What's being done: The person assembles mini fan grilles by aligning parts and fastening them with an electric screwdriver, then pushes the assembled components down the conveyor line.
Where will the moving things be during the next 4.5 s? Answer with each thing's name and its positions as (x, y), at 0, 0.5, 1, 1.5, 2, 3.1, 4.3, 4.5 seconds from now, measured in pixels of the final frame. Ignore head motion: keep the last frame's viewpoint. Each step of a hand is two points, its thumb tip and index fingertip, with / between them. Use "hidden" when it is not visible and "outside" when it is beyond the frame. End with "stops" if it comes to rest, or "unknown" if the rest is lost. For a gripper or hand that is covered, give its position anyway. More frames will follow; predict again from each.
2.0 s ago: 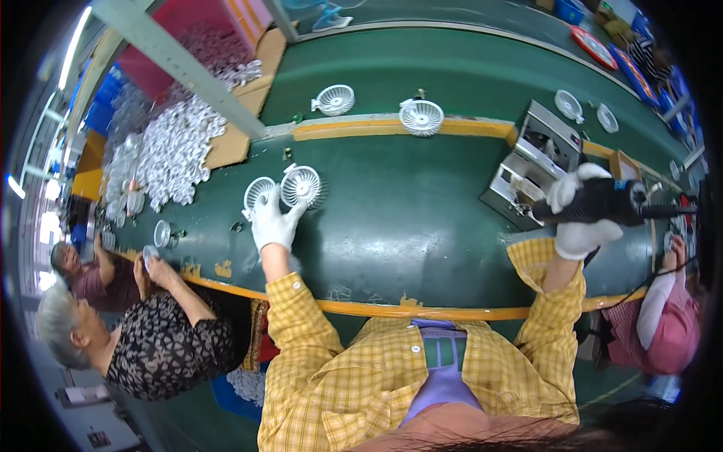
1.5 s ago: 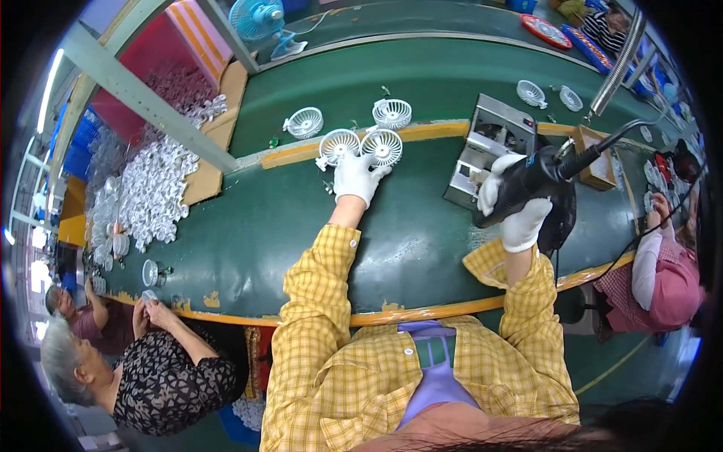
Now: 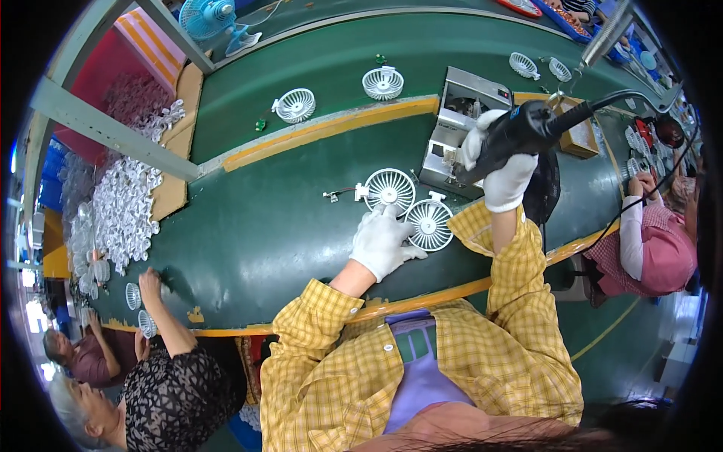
black electric screwdriver: (514, 136) (444, 179) (447, 181) (519, 167) (496, 158) (456, 166) (470, 198) (516, 173)
white round fan grille: (389, 192) (356, 197) (324, 236) (357, 260) (420, 211) (423, 211) (399, 255) (313, 241)
white round fan grille: (429, 225) (395, 234) (372, 269) (392, 303) (440, 259) (444, 258) (420, 310) (357, 278)
left hand: (420, 255)/(410, 236) (420, 253)/(408, 233) (427, 250)/(417, 228) (434, 279)/(433, 252) (427, 285)/(428, 260) (427, 285)/(428, 259) (435, 285)/(436, 258) (403, 249)/(398, 227)
right hand: (533, 172)/(475, 121) (447, 188)/(415, 169) (466, 198)/(422, 167) (554, 185)/(490, 137) (517, 178)/(456, 145) (472, 194)/(423, 161) (473, 216)/(437, 192) (557, 205)/(483, 148)

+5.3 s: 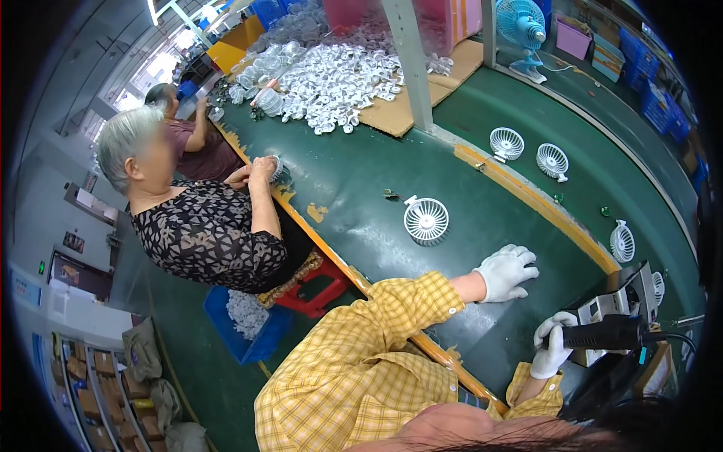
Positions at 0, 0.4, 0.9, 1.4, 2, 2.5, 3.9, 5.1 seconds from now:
black electric screwdriver: (604, 334) (601, 334) (601, 330) (600, 322) (600, 316) (601, 319) (651, 340) (609, 313)
white round fan grille: (426, 219) (426, 219) (426, 219) (426, 219) (426, 219) (426, 219) (534, 311) (538, 313)
white round fan grille: (275, 168) (275, 168) (275, 168) (275, 168) (275, 168) (275, 168) (568, 315) (550, 281)
left hand: (521, 295)/(533, 274) (522, 296)/(534, 274) (521, 293)/(533, 272) (519, 288)/(531, 267) (515, 285)/(527, 263) (516, 288)/(527, 266) (514, 318)/(522, 312) (512, 332)/(532, 303)
right hand: (554, 326)/(558, 316) (551, 324)/(554, 316) (553, 319)/(557, 313) (554, 312)/(557, 306) (552, 305)/(551, 301) (554, 308)/(553, 303) (629, 310)/(643, 307) (605, 340)/(595, 286)

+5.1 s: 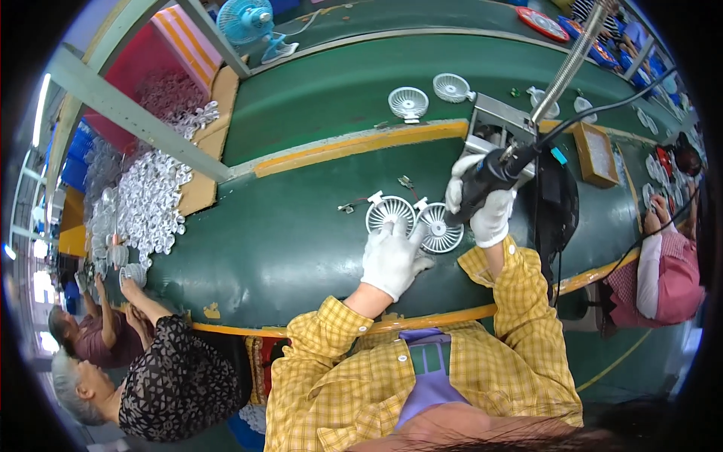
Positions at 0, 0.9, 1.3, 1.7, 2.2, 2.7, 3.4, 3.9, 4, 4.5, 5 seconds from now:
black electric screwdriver: (488, 179) (503, 188) (494, 194) (498, 190) (491, 191) (546, 177) (476, 225) (560, 186) (553, 175) (493, 206) (540, 193)
white round fan grille: (438, 227) (439, 229) (440, 230) (446, 234) (442, 234) (449, 248) (453, 253) (466, 274) (471, 277) (467, 279) (467, 281)
white round fan grille: (391, 218) (396, 204) (398, 206) (397, 210) (390, 214) (410, 214) (421, 216) (441, 234) (448, 234) stops
left hand: (429, 262)/(422, 228) (436, 259)/(421, 238) (437, 260)/(425, 237) (446, 260)/(432, 241) (446, 256)/(434, 238) (444, 276)/(435, 256) (449, 273)/(441, 253) (451, 300)/(446, 277) (452, 303)/(449, 278) stops
right hand: (503, 205)/(456, 169) (537, 210)/(478, 171) (524, 219)/(465, 181) (525, 207)/(473, 171) (526, 205)/(467, 183) (584, 197)/(520, 149) (486, 229)/(445, 223) (593, 222)/(524, 164) (585, 207)/(525, 159) (508, 231)/(462, 199) (573, 230)/(505, 175)

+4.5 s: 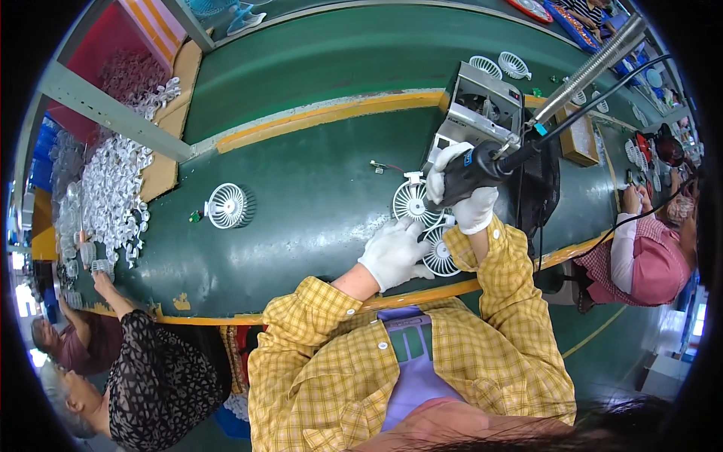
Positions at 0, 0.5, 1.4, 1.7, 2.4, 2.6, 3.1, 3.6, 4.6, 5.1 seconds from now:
black electric screwdriver: (472, 172) (526, 159) (440, 182) (504, 172) (483, 147) (481, 144) (483, 148) (482, 148) (494, 155) (546, 141)
white round fan grille: (444, 251) (444, 255) (454, 255) (438, 206) (405, 71) stops
white round fan grille: (417, 203) (421, 207) (400, 216) (368, 200) (249, 110) stops
white round fan grille: (228, 206) (228, 206) (228, 206) (228, 206) (228, 206) (228, 206) (228, 206) (228, 206) (228, 206) (255, 189)
white round fan grille: hidden hidden hidden hidden (119, 326) (119, 326) (119, 326) (119, 326) (119, 326) (225, 223)
left hand: (427, 275)/(422, 252) (427, 278)/(423, 255) (432, 280)/(428, 256) (407, 250)/(403, 221) (378, 191)/(370, 166) (377, 191)/(369, 166) (377, 191)/(368, 166) (377, 192)/(369, 167) (322, 202)/(294, 178) (284, 214)/(262, 211)
right hand: (492, 199)/(436, 165) (565, 199)/(485, 139) (434, 198)/(414, 180) (562, 188)/(477, 142) (421, 193)/(423, 193) (421, 189)/(426, 192) (420, 189)/(426, 191) (420, 188)/(426, 190) (431, 193)/(424, 174) (580, 161)/(525, 112)

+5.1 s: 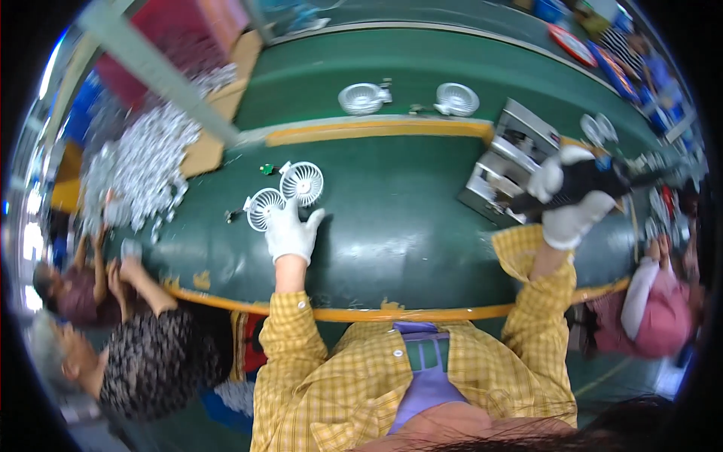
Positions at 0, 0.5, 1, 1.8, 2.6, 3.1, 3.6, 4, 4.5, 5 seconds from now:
black electric screwdriver: (578, 184) (554, 200) (506, 208) (564, 186) (490, 227) (514, 212) (552, 204) (509, 213) (559, 197) (526, 209)
white round fan grille: (302, 183) (461, 230) (466, 231) (476, 249) (472, 251) (473, 256) (480, 276) (479, 276) (480, 285) (476, 290)
white round fan grille: (267, 209) (423, 198) (422, 200) (435, 211) (432, 209) (435, 215) (451, 231) (451, 231) (455, 238) (457, 240)
left hand: (325, 213)/(304, 206) (444, 258)/(431, 241) (442, 259)/(428, 239) (451, 277)/(443, 254) (450, 275)/(448, 246) (451, 285)/(445, 260) (452, 301)/(452, 275) (453, 301)/(451, 277) (452, 306)/(452, 282) (453, 310)/(453, 285)
right hand: (606, 206)/(564, 156) (558, 228)/(521, 179) (502, 246)/(474, 197) (567, 219)/(529, 166) (487, 224)/(459, 223) (533, 235)/(484, 202) (563, 241)/(521, 177) (521, 246)/(477, 200) (577, 233)/(529, 174) (552, 241)/(494, 190)

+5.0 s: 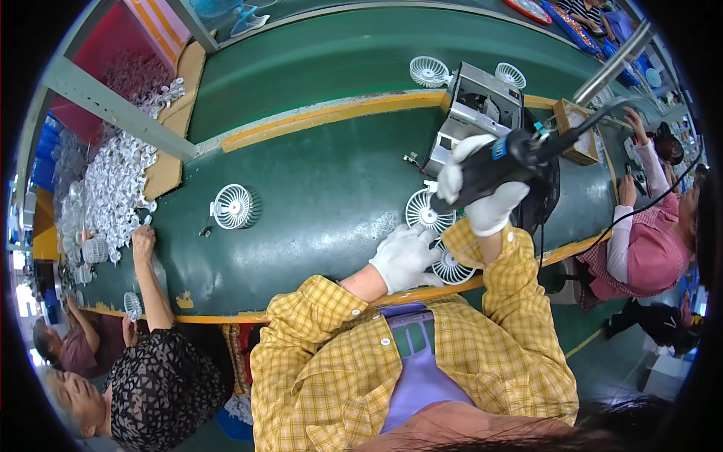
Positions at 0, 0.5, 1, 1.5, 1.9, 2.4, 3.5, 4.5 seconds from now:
black electric screwdriver: (493, 167) (455, 170) (523, 185) (464, 197) (471, 204) (482, 198) (518, 157) (545, 134)
white round fan grille: (453, 261) (451, 259) (298, 67) stops
white round fan grille: (429, 212) (431, 208) (275, 93) stops
white round fan grille: (234, 207) (234, 207) (234, 207) (234, 207) (234, 207) (234, 207) (428, 201) (439, 221)
white round fan grille: (132, 305) (132, 305) (132, 305) (132, 305) (132, 305) (132, 305) (387, 172) (404, 184)
left hand: (438, 284)/(433, 258) (437, 281)/(432, 255) (338, 170)/(323, 149) (345, 161)/(336, 152) (332, 137)/(303, 118) (336, 247)/(319, 215) (420, 230)/(407, 211) (428, 250)/(418, 230)
right hand: (526, 195)/(455, 154) (476, 198)/(421, 173) (563, 207)/(488, 176) (495, 215)/(440, 190) (436, 220)/(443, 195) (449, 212)/(456, 189) (472, 156)/(480, 141) (492, 129)/(506, 114)

